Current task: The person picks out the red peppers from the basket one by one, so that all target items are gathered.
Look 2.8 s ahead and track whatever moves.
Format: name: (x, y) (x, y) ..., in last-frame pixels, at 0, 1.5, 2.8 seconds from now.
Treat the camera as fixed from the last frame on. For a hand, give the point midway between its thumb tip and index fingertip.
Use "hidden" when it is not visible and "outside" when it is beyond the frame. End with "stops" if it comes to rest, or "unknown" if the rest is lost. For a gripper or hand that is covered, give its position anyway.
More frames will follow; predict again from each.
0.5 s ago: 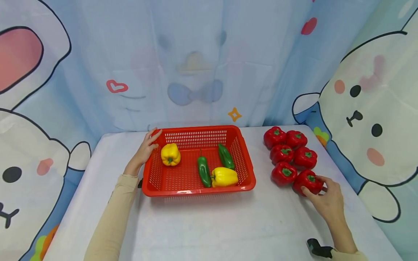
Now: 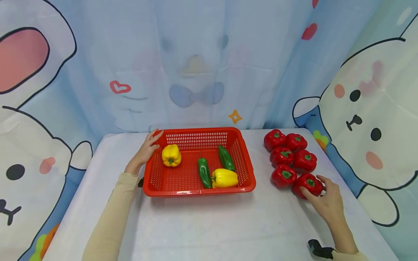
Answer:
right hand: (319, 180) (320, 175) (284, 151)

